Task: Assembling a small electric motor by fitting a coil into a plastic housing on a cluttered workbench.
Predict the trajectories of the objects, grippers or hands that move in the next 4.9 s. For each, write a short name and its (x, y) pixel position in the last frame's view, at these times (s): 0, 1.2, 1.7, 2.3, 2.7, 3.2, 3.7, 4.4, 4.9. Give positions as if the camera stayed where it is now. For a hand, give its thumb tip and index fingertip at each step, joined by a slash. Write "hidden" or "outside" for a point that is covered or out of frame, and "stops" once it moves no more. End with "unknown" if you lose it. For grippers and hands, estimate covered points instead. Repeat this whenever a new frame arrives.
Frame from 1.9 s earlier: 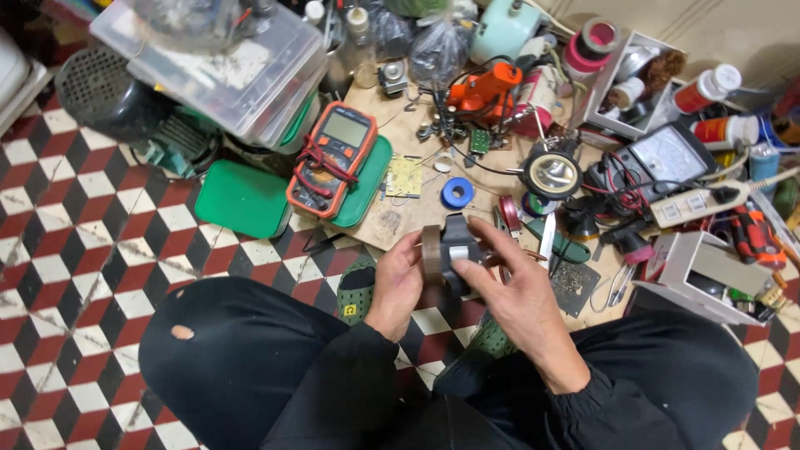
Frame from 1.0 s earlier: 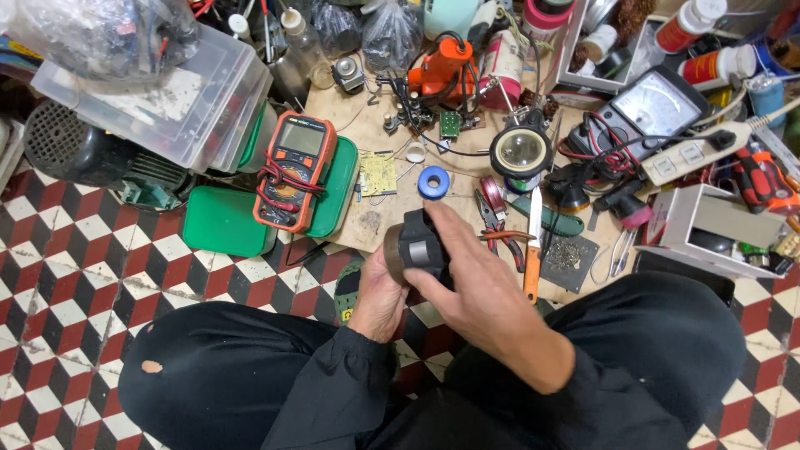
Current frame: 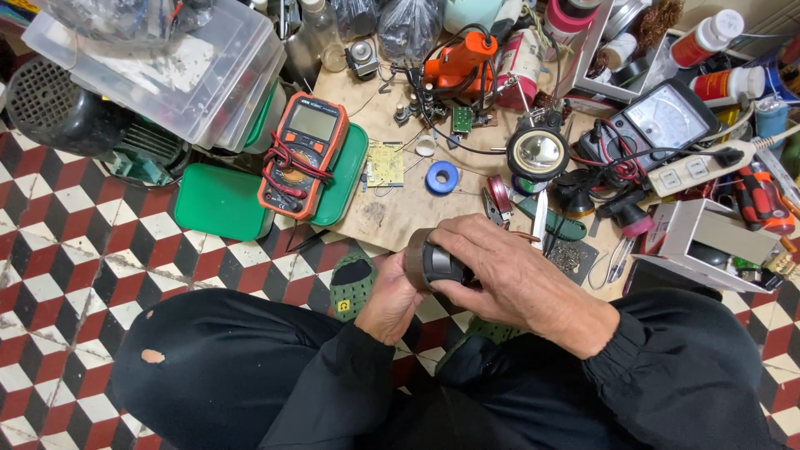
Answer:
round black and brown motor housing with copper coil: (436, 261) (437, 272) (437, 273) (434, 271) (427, 269) (427, 264) (427, 261) (415, 259) (415, 262)
left hand: (440, 264)/(439, 232) (432, 267)/(436, 233) (431, 270)/(436, 237) (432, 271)/(437, 233) (397, 257)/(429, 228) (414, 248)/(427, 227) (438, 270)/(431, 232) (449, 273)/(414, 223) (447, 277)/(418, 225)
right hand: (444, 287)/(429, 239) (439, 309)/(428, 257) (439, 307)/(430, 257) (436, 307)/(430, 250) (432, 303)/(422, 249) (425, 287)/(414, 242) (432, 283)/(416, 232) (425, 289)/(412, 240) (422, 287)/(413, 245)

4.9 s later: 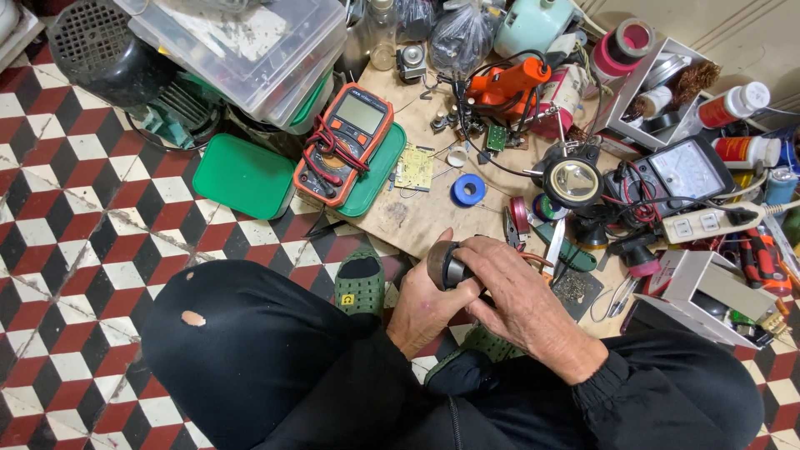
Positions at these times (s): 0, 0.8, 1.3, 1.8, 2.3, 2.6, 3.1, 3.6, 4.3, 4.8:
round black and brown motor housing with copper coil: (450, 265) (451, 263) (446, 264) (444, 269) (440, 264) (437, 257) (425, 241) (440, 236) stops
left hand: (478, 285)/(452, 230) (479, 286)/(450, 225) (472, 284)/(450, 229) (473, 289)/(451, 233) (470, 281)/(454, 240) (469, 272)/(439, 222) (429, 231)/(425, 212) (441, 229)/(427, 210) (434, 262)/(423, 213) (438, 260)/(428, 217)
right hand: (456, 290)/(457, 247) (460, 291)/(455, 249) (465, 302)/(457, 241) (464, 306)/(451, 250) (454, 302)/(445, 248) (449, 285)/(437, 236) (503, 229)/(485, 218) (465, 239)/(462, 227) (459, 231)/(458, 220) (447, 234)/(459, 219)

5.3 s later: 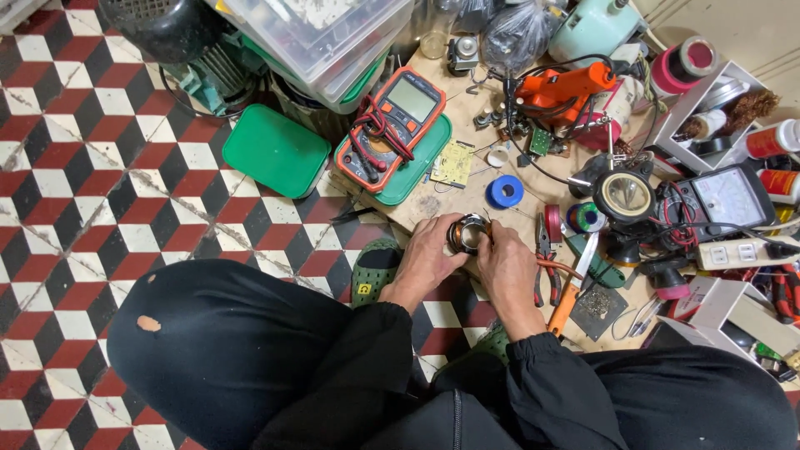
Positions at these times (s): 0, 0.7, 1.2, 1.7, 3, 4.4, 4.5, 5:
left hand: (465, 259)/(463, 217) (474, 255)/(475, 208) (468, 253)/(481, 214) (469, 250)/(477, 213) (486, 252)/(476, 209) (467, 246)/(457, 208) stops
right hand: (483, 237)/(492, 222) (504, 247)/(502, 216) (501, 261)/(503, 221) (491, 263)/(489, 243) (488, 273)/(486, 241) (468, 231)/(462, 226) (469, 234)/(464, 228) (473, 241)/(468, 227)

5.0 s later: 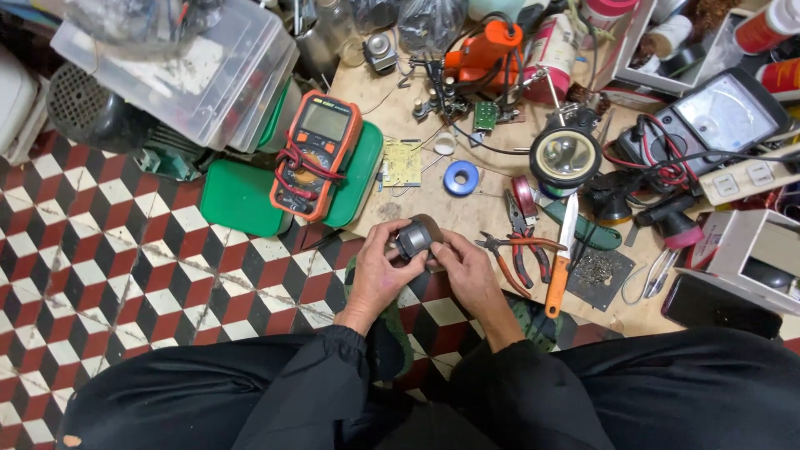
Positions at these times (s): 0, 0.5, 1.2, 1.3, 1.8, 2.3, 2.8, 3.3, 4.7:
right hand: (433, 247)/(428, 233) (434, 251)/(427, 240) (436, 250)/(430, 241) (436, 249)/(430, 241) (436, 230)/(438, 246) (428, 229)/(441, 239) (429, 227)/(439, 242) (426, 224)/(439, 232) (434, 247)/(435, 230)

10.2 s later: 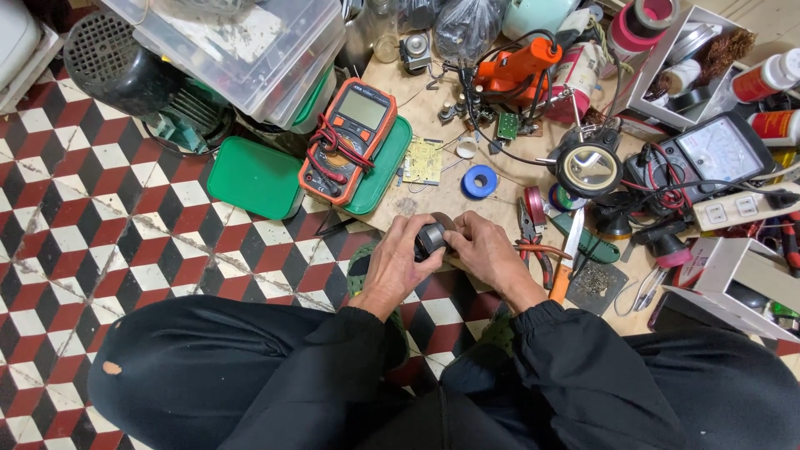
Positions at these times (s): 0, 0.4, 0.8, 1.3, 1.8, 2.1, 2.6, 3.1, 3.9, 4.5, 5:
right hand: (449, 238)/(456, 239) (450, 232)/(451, 234) (446, 228)/(452, 239) (447, 226)/(451, 238) (445, 220)/(448, 230) (438, 224)/(449, 225) (455, 233)/(443, 224) (456, 239)/(452, 227) (450, 224)/(455, 234) (447, 224)/(450, 231) (452, 223)/(450, 229)

